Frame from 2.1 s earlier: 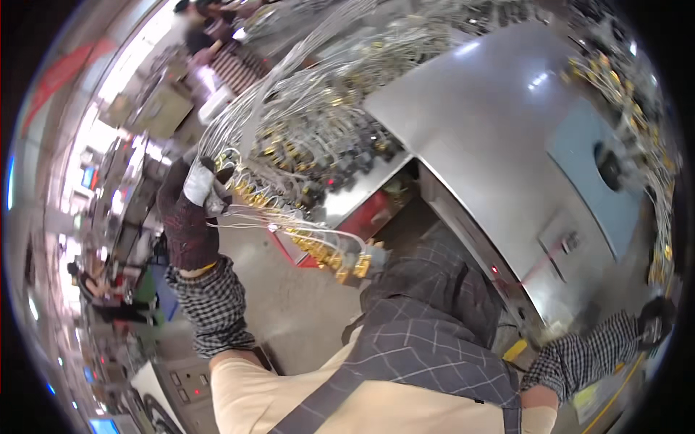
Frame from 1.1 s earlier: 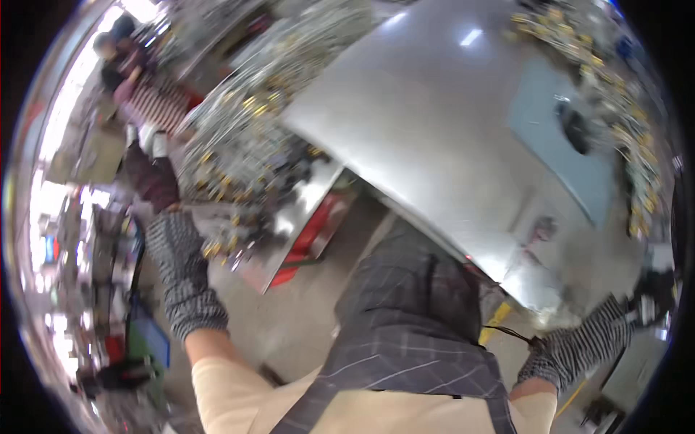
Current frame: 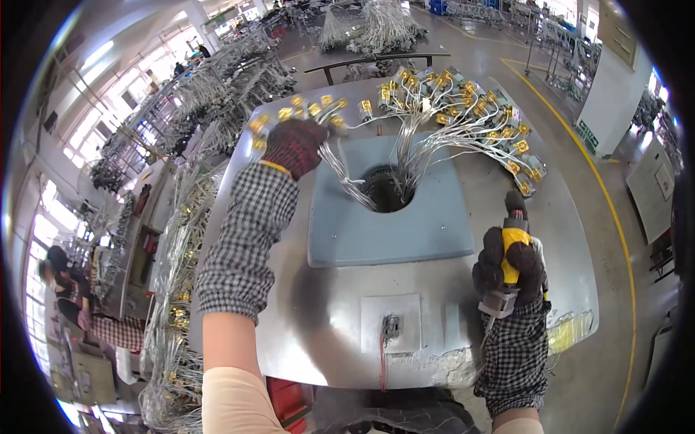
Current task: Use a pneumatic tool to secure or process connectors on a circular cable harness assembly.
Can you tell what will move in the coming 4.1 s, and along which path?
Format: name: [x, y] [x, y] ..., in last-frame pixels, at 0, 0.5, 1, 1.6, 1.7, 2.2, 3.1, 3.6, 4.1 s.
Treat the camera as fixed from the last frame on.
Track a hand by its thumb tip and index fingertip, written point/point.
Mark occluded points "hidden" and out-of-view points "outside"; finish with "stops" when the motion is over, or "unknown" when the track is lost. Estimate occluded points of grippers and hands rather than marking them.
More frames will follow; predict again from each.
yellow-taped power screwdriver: [513, 252] [509, 257] [513, 261] [493, 266] [492, 274] [489, 277] [455, 327] [455, 320] [504, 301]
bunch of thermostats with white leads: [306, 130] [255, 236] [309, 227] [264, 298] stops
metal thermostat with white lead: hidden hidden [353, 320] [364, 322] [366, 322] [378, 323] [386, 337] stops
metal thermostat with white lead: hidden hidden hidden hidden hidden hidden [311, 335] [355, 324] [402, 320]
left hand: [315, 144]/[318, 138] [297, 203]/[287, 191] [404, 171]/[391, 165] [345, 320]/[362, 284] [338, 345]/[346, 326] [387, 333]/[383, 293] [297, 309]/[281, 275] [367, 343]/[354, 303] [398, 335]/[395, 295]
right hand: [519, 246]/[510, 200] [516, 248]/[499, 208] [533, 248]/[490, 210] [494, 265]/[484, 201] [494, 276]/[483, 203] [458, 277]/[513, 183] [426, 320]/[511, 262] [421, 305]/[518, 257] [497, 296]/[571, 216]

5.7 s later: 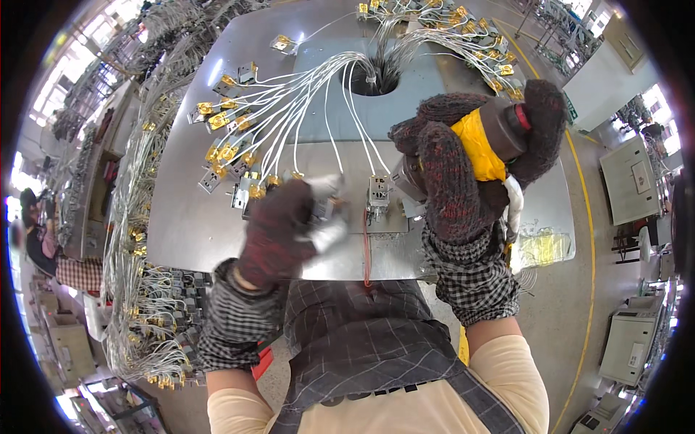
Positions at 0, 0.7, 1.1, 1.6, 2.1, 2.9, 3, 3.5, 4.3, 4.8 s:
yellow-taped power screwdriver: [469, 145] [490, 147] [474, 150] [468, 150] [471, 143] [469, 134] [455, 126] [485, 150] [500, 138] [487, 146]
metal thermostat with white lead: [329, 208] [380, 192] [378, 191] [377, 193] [377, 193] [377, 193] hidden hidden hidden hidden
metal thermostat with white lead: hidden hidden hidden hidden [317, 203] [357, 191] [365, 187] [381, 190] [405, 219] [405, 219]
metal thermostat with white lead: hidden hidden hidden hidden hidden hidden hidden hidden [346, 180] [369, 185]
left hand: [344, 237]/[343, 198] [391, 213]/[375, 169] [390, 214]/[370, 173] [365, 214]/[361, 161] [348, 230]/[329, 179] [377, 221]/[356, 173] [381, 219]/[361, 171] [394, 221]/[377, 170] [354, 201]/[351, 157] [372, 210]/[363, 167]
right hand: [422, 134]/[527, 80] [486, 126]/[564, 95] [453, 145]/[477, 70] [463, 144]/[500, 84] [446, 126]/[525, 78] [435, 137]/[510, 67] [418, 115]/[478, 58] [471, 129]/[560, 93] [492, 120]/[555, 89] [491, 129]/[570, 89]

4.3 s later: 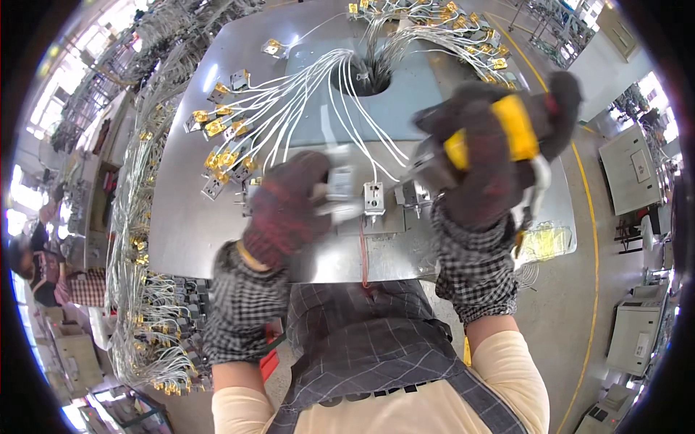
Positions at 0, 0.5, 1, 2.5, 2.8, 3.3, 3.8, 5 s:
yellow-taped power screwdriver: [494, 133] [480, 143] [487, 146] [499, 135] [474, 144] [442, 195] [481, 106] [509, 135]
metal thermostat with white lead: [341, 182] [364, 186] [374, 184] [380, 198] [380, 198] [380, 198] [380, 198] hidden
left hand: [350, 203]/[345, 159] [368, 212]/[358, 168] [383, 210]/[367, 165] [306, 228]/[307, 173] [360, 271]/[361, 217] [335, 256]/[346, 244] [319, 245]/[339, 234] [392, 208]/[364, 162]
right hand: [485, 115]/[549, 80] [482, 125]/[564, 80] [495, 120]/[442, 95] [485, 112]/[544, 83] [460, 127]/[526, 77] [415, 200]/[449, 121] [439, 100]/[480, 34] [514, 125]/[571, 78]

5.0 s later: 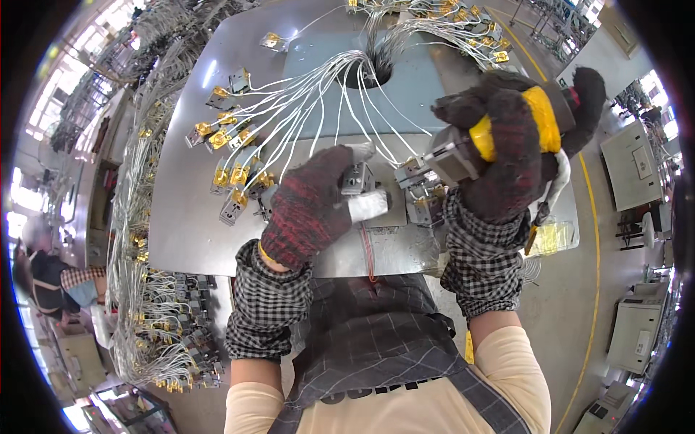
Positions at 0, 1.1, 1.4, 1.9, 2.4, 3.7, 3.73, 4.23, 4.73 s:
yellow-taped power screwdriver: [513, 128] [486, 139] [498, 144] [510, 144] [374, 147] [501, 134] [501, 136] [494, 147] [496, 152]
metal thermostat with white lead: [356, 179] [372, 184] [374, 184] [364, 176] [295, 151] [361, 186] [363, 186] [374, 190] [369, 192]
left hand: [392, 202]/[364, 156] [388, 210]/[362, 166] [397, 212]/[364, 164] [376, 195]/[357, 157] [292, 161]/[276, 139] [388, 213]/[358, 165] [389, 213]/[358, 166] [390, 212]/[364, 168] [398, 221]/[365, 169]
right hand: [518, 118]/[576, 71] [520, 143]/[577, 85] [521, 161]/[579, 93] [548, 113]/[576, 100] [342, 179]/[335, 88] [544, 111]/[567, 67] [538, 114]/[569, 71] [551, 151]/[573, 102] [549, 152]/[584, 96]

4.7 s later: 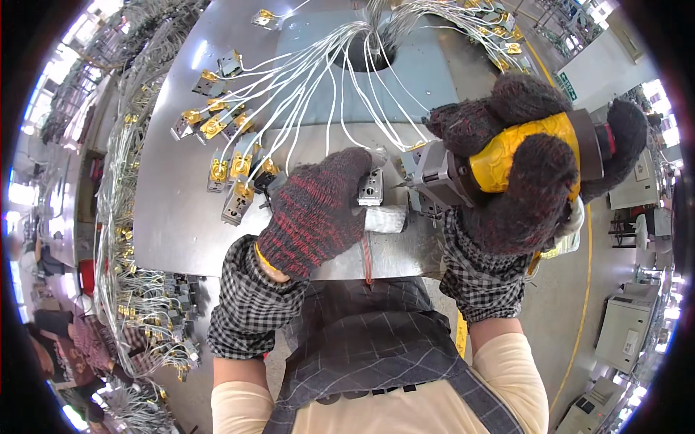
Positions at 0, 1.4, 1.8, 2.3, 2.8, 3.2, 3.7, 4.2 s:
yellow-taped power screwdriver: [521, 161] [531, 141] [514, 146] [493, 151] [525, 139] [534, 141] [488, 150] [499, 142]
metal thermostat with white lead: [370, 187] [397, 183] hidden hidden hidden hidden hidden hidden
metal thermostat with white lead: hidden [360, 190] [381, 184] [383, 196] [383, 196] [383, 196] hidden hidden
metal thermostat with white lead: hidden hidden hidden hidden [344, 227] [369, 178] stops
left hand: [403, 220]/[367, 161] [383, 213]/[365, 157] [393, 212]/[372, 154] [266, 201]/[246, 153] [354, 246]/[357, 194] [388, 211]/[372, 149] [353, 215]/[348, 152] [308, 220]/[330, 179]
right hand: [583, 174]/[615, 113] [582, 132]/[607, 90] [528, 116]/[595, 83] [425, 126]/[482, 77] [537, 104]/[555, 57] [555, 140]/[598, 117] [484, 142]/[544, 82] [484, 126]/[553, 65]

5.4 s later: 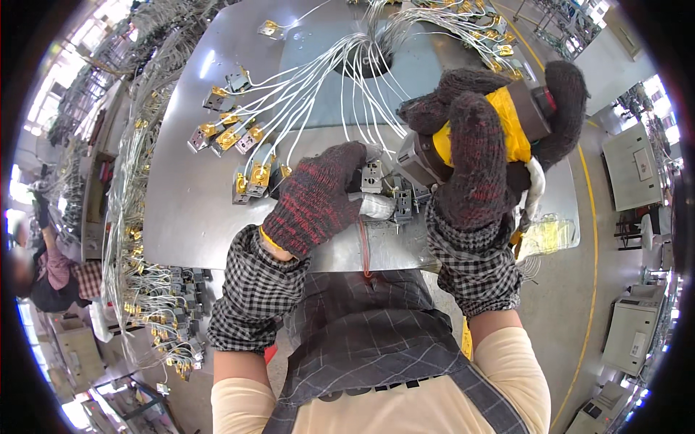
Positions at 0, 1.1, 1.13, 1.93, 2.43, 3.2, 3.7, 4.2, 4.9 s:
yellow-taped power screwdriver: [482, 131] [467, 141] [466, 142] [527, 125] [489, 133] [466, 135] [466, 137] [408, 171] [505, 88]
metal thermostat with white lead: hidden hidden hidden hidden hidden [321, 187] [326, 202] [345, 196] [355, 172]
left hand: [381, 205]/[363, 154] [281, 202]/[282, 162] [277, 200]/[279, 161] [389, 205]/[379, 147] [373, 197]/[369, 152] [282, 205]/[271, 165] [350, 229]/[326, 163] [354, 221]/[349, 169] [371, 201]/[362, 152]
right hand: [503, 128]/[564, 80] [444, 116]/[552, 66] [436, 117]/[549, 62] [552, 102]/[586, 71] [480, 115]/[570, 73] [420, 116]/[519, 51] [439, 112]/[530, 57] [423, 186]/[391, 114] [477, 80]/[507, 39]

